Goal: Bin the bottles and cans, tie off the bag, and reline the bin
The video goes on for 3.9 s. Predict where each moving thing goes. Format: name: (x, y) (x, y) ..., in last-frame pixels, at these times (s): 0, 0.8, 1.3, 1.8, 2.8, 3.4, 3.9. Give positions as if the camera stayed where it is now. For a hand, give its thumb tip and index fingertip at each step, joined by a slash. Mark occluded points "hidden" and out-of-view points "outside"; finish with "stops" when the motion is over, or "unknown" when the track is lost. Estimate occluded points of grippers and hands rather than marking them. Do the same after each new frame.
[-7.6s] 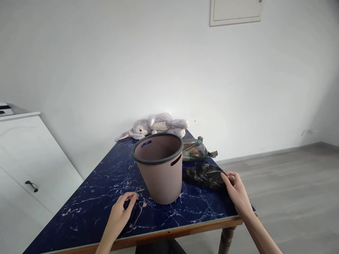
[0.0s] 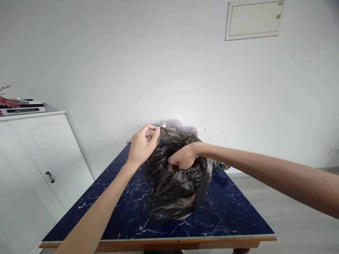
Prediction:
black bin liner: (176, 175) (175, 166) (176, 170) (177, 173) (232, 162) (236, 164) (236, 164)
mauve plastic waste bin: hidden (177, 191) (177, 191) (179, 191) (227, 180) stops
left hand: (162, 129)/(159, 135) (154, 131)/(152, 134) (151, 144)/(151, 142) (167, 203)/(151, 163) (151, 213)/(152, 192) (153, 211)/(152, 194) (148, 204)/(150, 193)
right hand: (182, 175)/(180, 181) (179, 145)/(177, 140) (196, 139)/(192, 141) (192, 183)/(193, 162) (246, 172)/(243, 155) (195, 207)/(197, 218) (195, 208)/(199, 217)

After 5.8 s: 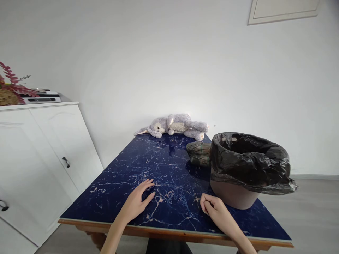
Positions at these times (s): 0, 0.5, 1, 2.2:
tied full trash bag: (200, 153) (200, 153) (200, 153) (171, 161)
right hand: (203, 202)/(206, 212) (201, 200)/(200, 207) (191, 169)/(193, 162) (186, 169)/(185, 163)

